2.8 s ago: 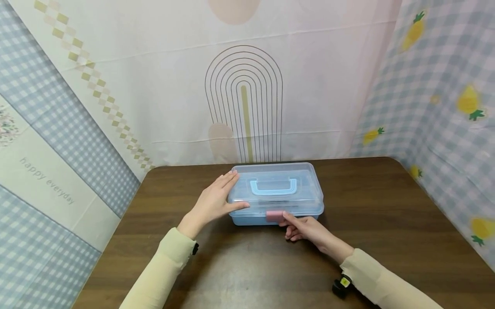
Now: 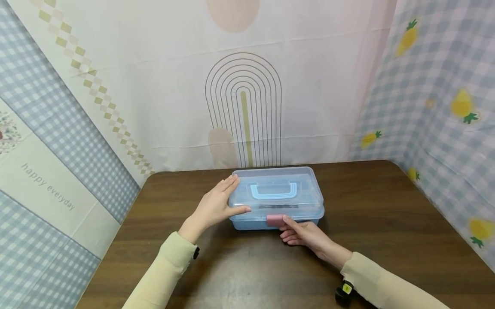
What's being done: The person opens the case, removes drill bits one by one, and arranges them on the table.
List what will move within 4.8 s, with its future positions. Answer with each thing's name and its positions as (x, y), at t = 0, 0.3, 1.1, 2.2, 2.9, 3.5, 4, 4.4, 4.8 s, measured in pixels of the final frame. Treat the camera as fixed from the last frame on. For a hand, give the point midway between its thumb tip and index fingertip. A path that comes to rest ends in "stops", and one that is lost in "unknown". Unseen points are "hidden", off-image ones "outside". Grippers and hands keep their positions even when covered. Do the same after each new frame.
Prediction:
right hand: (284, 224) (284, 221) (285, 222) (283, 228) (282, 234) (282, 237) (282, 238) (282, 239) (283, 244)

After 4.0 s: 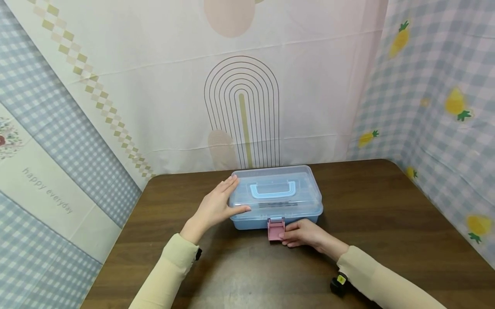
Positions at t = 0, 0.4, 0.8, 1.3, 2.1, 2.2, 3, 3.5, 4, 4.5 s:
left hand: (246, 194) (246, 194) (247, 198) (246, 205) (246, 205) (246, 205) (244, 190) (243, 184) (241, 177) (240, 169)

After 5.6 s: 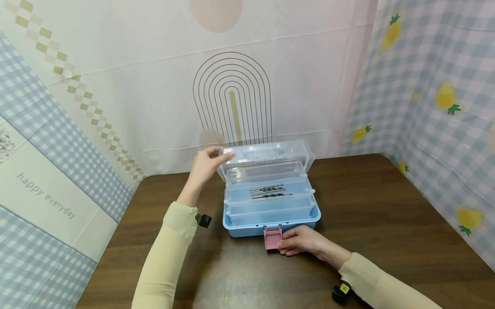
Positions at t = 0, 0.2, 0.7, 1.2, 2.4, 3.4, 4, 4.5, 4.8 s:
left hand: (231, 151) (231, 147) (232, 145) (232, 143) (226, 139) (225, 147) (227, 153) stops

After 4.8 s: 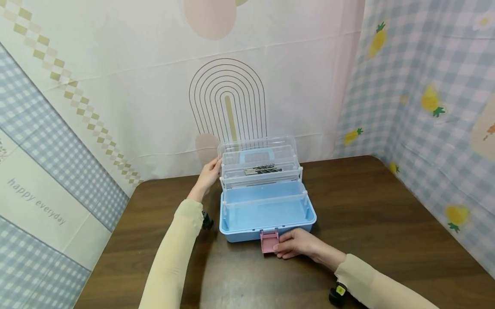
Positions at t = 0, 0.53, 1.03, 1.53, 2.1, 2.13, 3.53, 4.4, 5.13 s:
left hand: (224, 157) (225, 159) (225, 161) (225, 163) (227, 168) (227, 168) (227, 170) (220, 170) (219, 172)
right hand: (276, 248) (276, 248) (276, 248) (276, 248) (276, 248) (276, 248) (277, 249) (292, 243) (325, 220)

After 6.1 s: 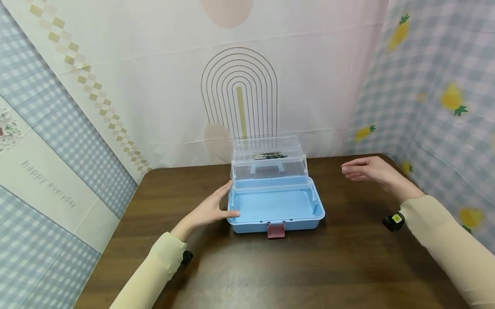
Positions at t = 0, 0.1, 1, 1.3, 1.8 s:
right hand: (344, 168) (343, 165) (347, 149) (333, 139) (315, 127)

